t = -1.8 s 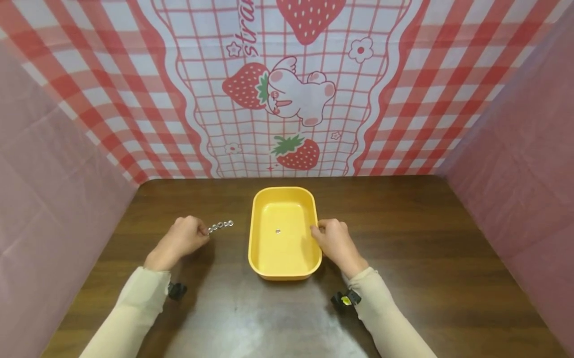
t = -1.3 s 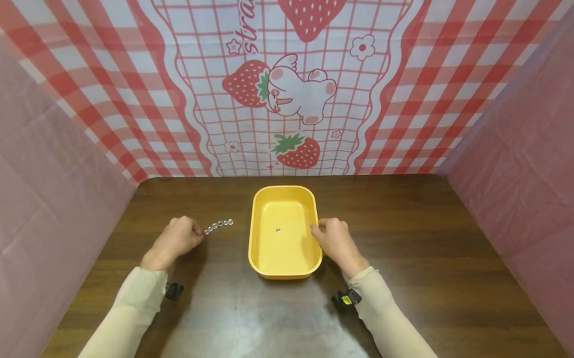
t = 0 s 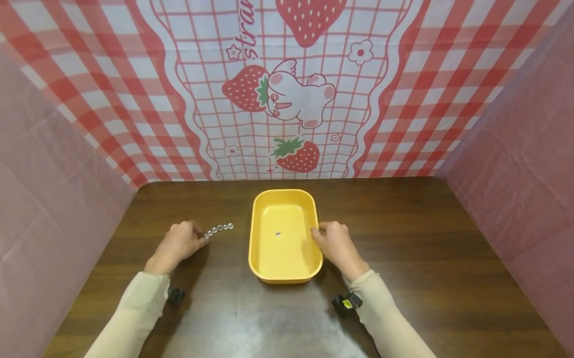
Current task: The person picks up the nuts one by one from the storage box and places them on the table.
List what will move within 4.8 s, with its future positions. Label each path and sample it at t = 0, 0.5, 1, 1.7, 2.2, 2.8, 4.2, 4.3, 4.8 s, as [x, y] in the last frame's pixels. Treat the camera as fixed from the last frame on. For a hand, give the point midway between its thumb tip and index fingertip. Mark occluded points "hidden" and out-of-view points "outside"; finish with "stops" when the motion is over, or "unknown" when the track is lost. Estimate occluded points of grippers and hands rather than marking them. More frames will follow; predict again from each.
left hand: [213, 238] [224, 231] [235, 233] [252, 225] [273, 213] [302, 210] [282, 225] stops

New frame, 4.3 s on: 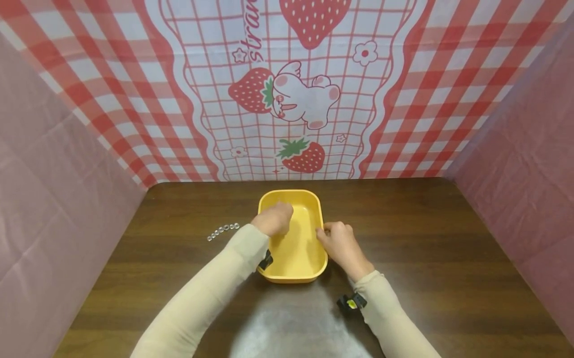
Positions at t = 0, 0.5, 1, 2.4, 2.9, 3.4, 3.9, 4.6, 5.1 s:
small silver hex nut: hidden hidden hidden [261, 222] [244, 223] [233, 225] [218, 230] [199, 241] [204, 242]
left hand: [287, 226] [288, 226] [291, 230] [268, 223] [249, 224] [239, 225] [224, 231] [204, 242] [210, 244]

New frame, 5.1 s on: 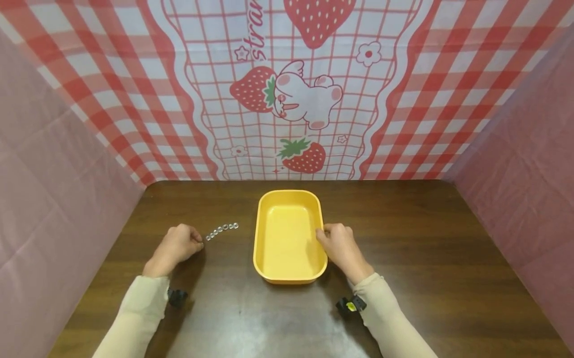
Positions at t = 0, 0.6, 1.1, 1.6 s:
left hand: [209, 244] [211, 241] [220, 235] [240, 237]

